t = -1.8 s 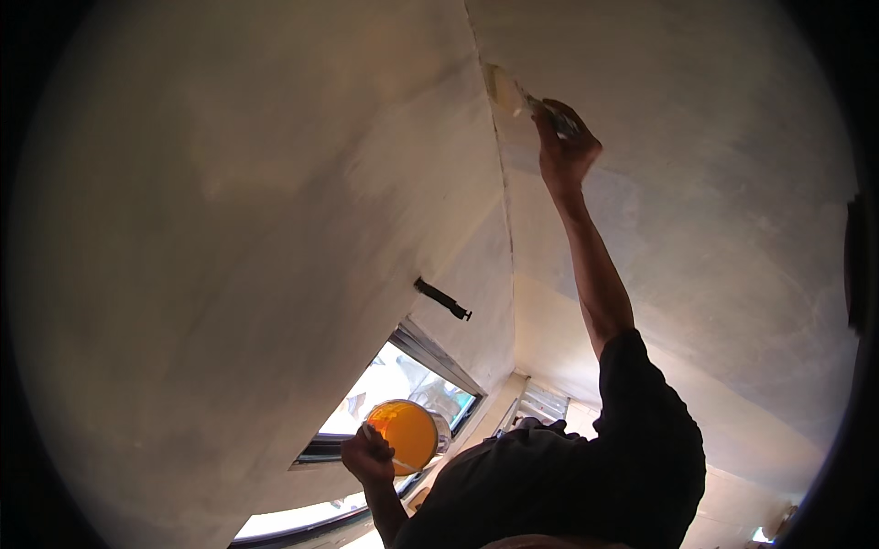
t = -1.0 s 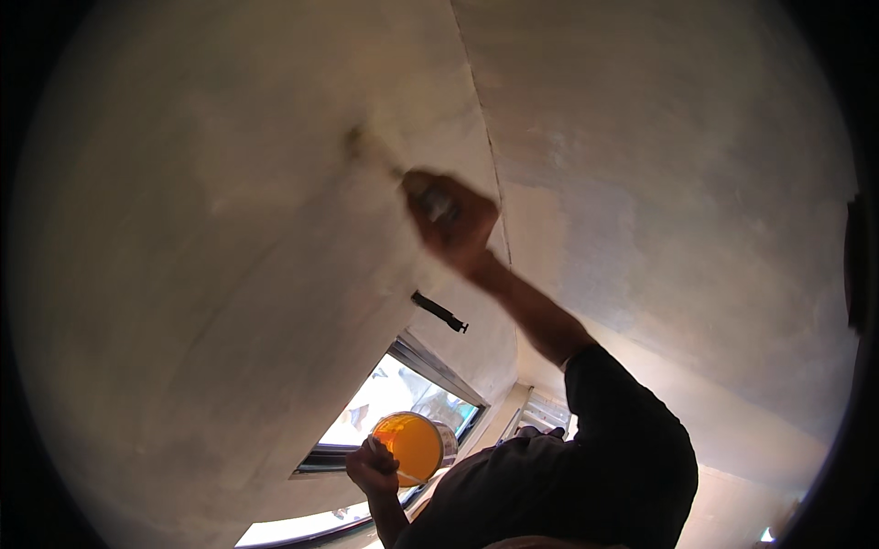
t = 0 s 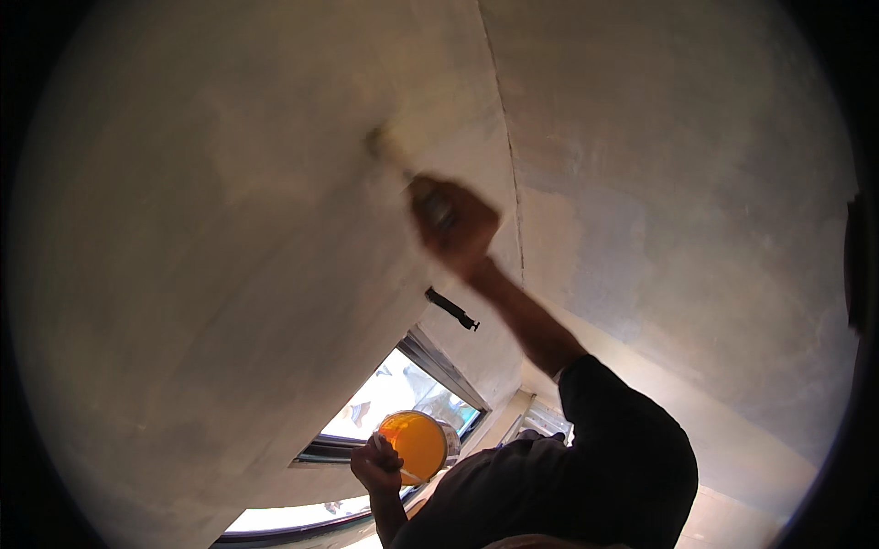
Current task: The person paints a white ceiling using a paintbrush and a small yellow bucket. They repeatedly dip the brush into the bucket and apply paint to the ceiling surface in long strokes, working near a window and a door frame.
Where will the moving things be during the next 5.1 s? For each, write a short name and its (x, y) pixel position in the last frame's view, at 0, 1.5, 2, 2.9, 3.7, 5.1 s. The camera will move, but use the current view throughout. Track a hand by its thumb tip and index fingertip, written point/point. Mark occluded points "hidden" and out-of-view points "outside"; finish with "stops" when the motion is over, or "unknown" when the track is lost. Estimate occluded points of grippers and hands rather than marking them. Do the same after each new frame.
paintbrush: (404, 170) (427, 165) (478, 131) (521, 90) (304, 358) (422, 421)
left hand: (367, 445)/(376, 451) (365, 448)/(373, 456) (368, 447)/(376, 454) (366, 445)/(376, 449) (361, 448)/(374, 451) (384, 442)/(400, 427)
right hand: (416, 194)/(420, 181) (447, 192)/(453, 174) (483, 138)/(492, 131) (525, 93)/(535, 90) (327, 385)/(324, 362) (425, 425)/(431, 419)

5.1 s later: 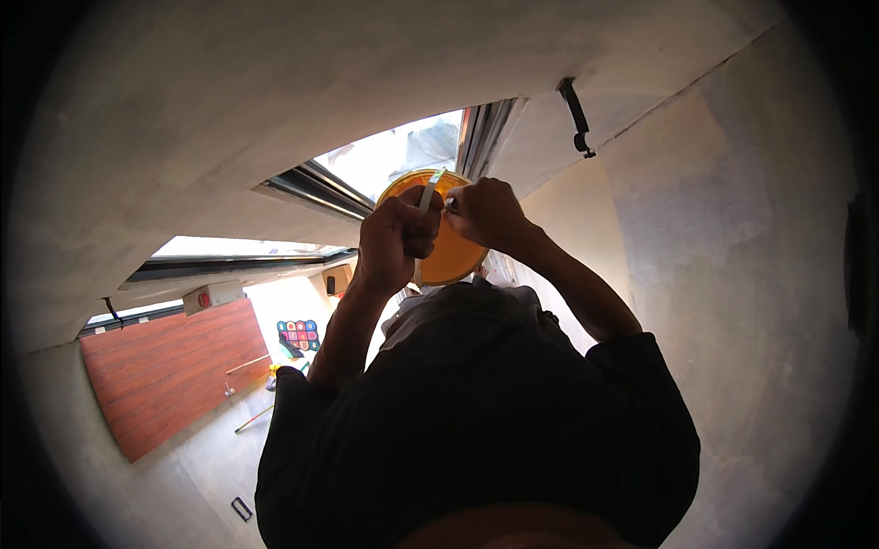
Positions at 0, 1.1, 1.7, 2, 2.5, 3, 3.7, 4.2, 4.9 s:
small yellow paint bucket: (437, 229) (436, 218) (429, 218) (432, 218) (431, 217) (433, 216) (418, 226) (428, 229) (429, 234)
paintbrush: (449, 206) (444, 202) (431, 228) (444, 198) (435, 231) (447, 189) (775, 89) (749, 57) (775, 87)
left hand: (406, 210)/(436, 202) (416, 194)/(428, 197) (427, 215)/(419, 193) (393, 195)/(415, 190) (422, 197)/(427, 199) (417, 203)/(416, 193) (353, 182)/(381, 191) (397, 192)/(397, 210) (390, 193)/(391, 213)
right hand: (449, 212)/(459, 210) (447, 215)/(453, 197) (429, 228)/(442, 216) (451, 208)/(456, 194) (438, 233)/(443, 227) (455, 209)/(464, 191) (780, 110)/(783, 111) (748, 75)/(755, 76) (775, 98)/(781, 104)

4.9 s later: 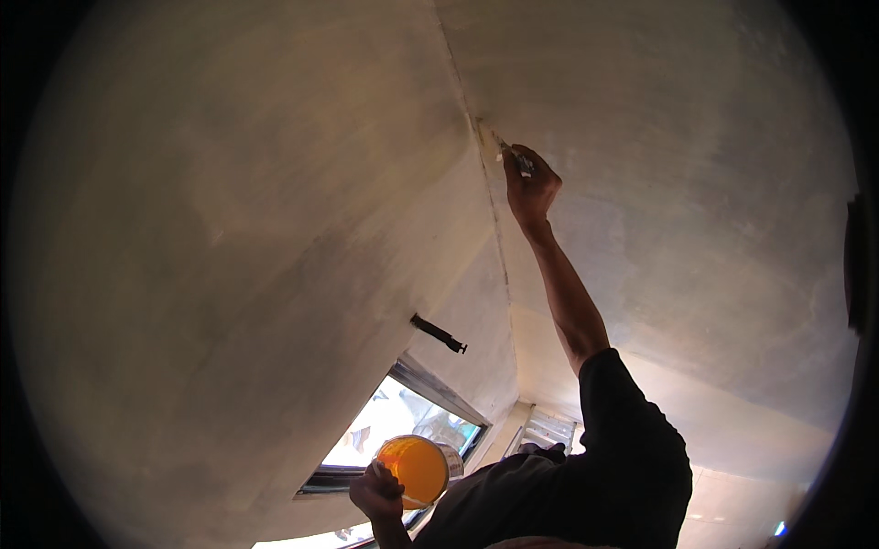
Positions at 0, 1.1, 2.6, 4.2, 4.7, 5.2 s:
small yellow paint bucket: (416, 471) (416, 473) (403, 459) stops
paintbrush: (501, 145) (486, 167) (429, 430) (425, 455) (413, 437) (423, 449)
left hand: (374, 463)/(383, 473) (368, 477)/(377, 476) (356, 463)/(380, 449) (375, 450)/(390, 444) (377, 452)/(388, 449) (376, 441)/(389, 446)
right hand: (509, 153)/(517, 147) (500, 180)/(507, 173) (434, 420)/(434, 415) (427, 455)/(426, 444) stops

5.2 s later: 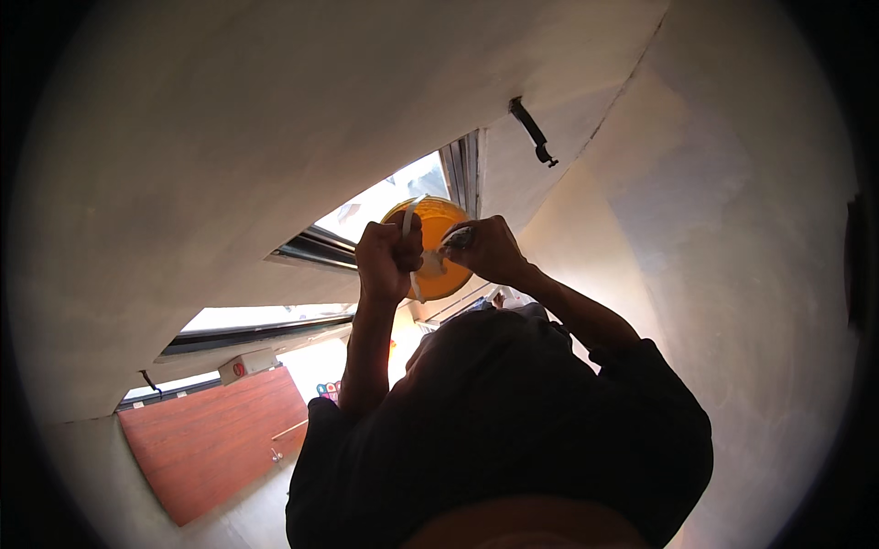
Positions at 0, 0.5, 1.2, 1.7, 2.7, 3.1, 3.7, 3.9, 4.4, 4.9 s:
small yellow paint bucket: (429, 248) (423, 255) (416, 259) (415, 258) (385, 280) (372, 302) (388, 284) (394, 281) (388, 285) (399, 275)
paintbrush: (441, 253) (435, 224) (425, 253) (430, 245) (401, 148) (130, 223) (615, 16) (468, 21) (183, 136) (615, 11)
left hand: (402, 219)/(414, 232) (391, 231)/(406, 239) (386, 235)/(401, 238) (384, 236)/(400, 234) (368, 269)/(377, 262) (346, 286)/(359, 281) (360, 276)/(371, 267) (368, 269)/(380, 262) (357, 274)/(372, 264) (372, 261)/(386, 257)
right hand: (444, 255)/(451, 244) (447, 247)/(446, 229) (430, 261)/(432, 251) (436, 252)/(439, 234) (452, 155)/(451, 134) (146, 219)/(144, 193) (668, 53)/(655, 41) (546, 52)/(540, 37) (212, 137)/(209, 113) (664, 55)/(660, 46)

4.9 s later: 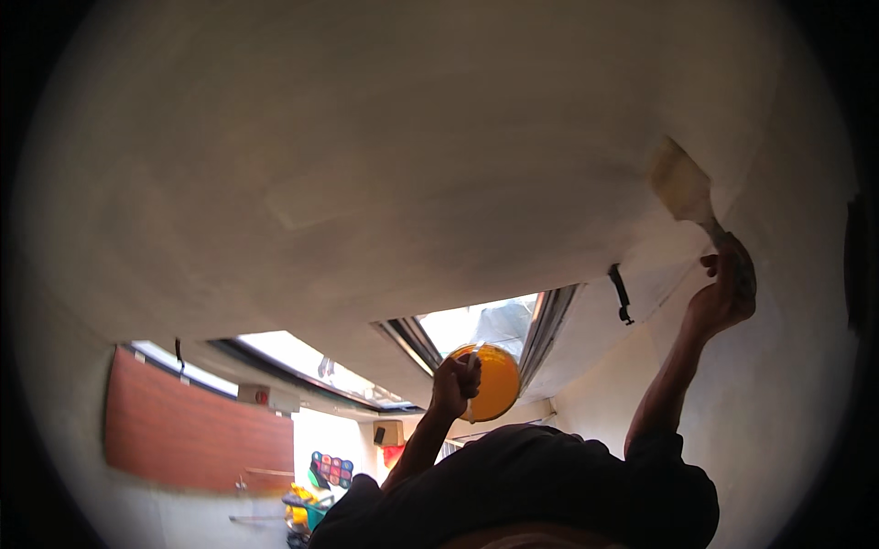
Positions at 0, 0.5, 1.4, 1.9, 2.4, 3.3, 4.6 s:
small yellow paint bucket: (481, 382) (480, 389) (484, 381) (477, 384) (484, 383) (519, 373) (521, 372)
paintbrush: (700, 210) (305, 221) (593, 232) (357, 211) (724, 234) (532, 360) (522, 375)
left hand: (462, 362)/(475, 363) (458, 366)/(470, 364) (466, 366)/(475, 361) (461, 359)/(471, 361) (455, 351)/(473, 354) (499, 347)/(523, 352) (517, 360)/(518, 348)
right hand: (725, 246)/(724, 238) (317, 241)/(324, 224) (630, 262)/(637, 244) (368, 228)/(376, 205) (741, 260)/(745, 253) (530, 362)/(539, 364) (524, 376)/(532, 371)

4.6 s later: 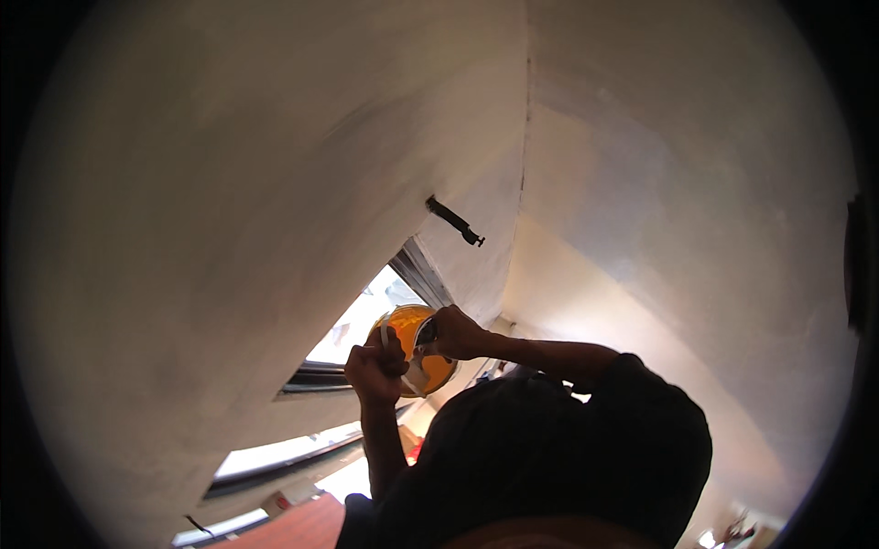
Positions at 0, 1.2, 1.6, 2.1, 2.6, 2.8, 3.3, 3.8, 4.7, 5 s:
small yellow paint bucket: (413, 351) (402, 348) (407, 350) (410, 349) (418, 348) (419, 350) (412, 363) (415, 366) (413, 373) (412, 375)
paintbrush: (419, 351) (411, 353) (407, 322) (413, 357) (424, 317) (491, 248) (549, 64) (488, 105) (517, 79) (371, 231)
left hand: (401, 345)/(394, 334) (360, 340)/(382, 328) (360, 341)/(385, 333) (373, 337)/(386, 327) (358, 337)/(383, 334) (352, 339)/(380, 335) (355, 347)/(372, 356) (362, 356)/(377, 361) (358, 376)/(378, 362) (358, 378)/(374, 370)
right hand: (421, 352)/(426, 341) (415, 353)/(416, 343) (423, 335)/(420, 321) (416, 355)/(418, 340) (438, 327)/(436, 312) (517, 251)/(516, 241) (558, 72)/(563, 70) (499, 129)/(506, 120) (525, 91)/(534, 87) (387, 265)/(392, 241)

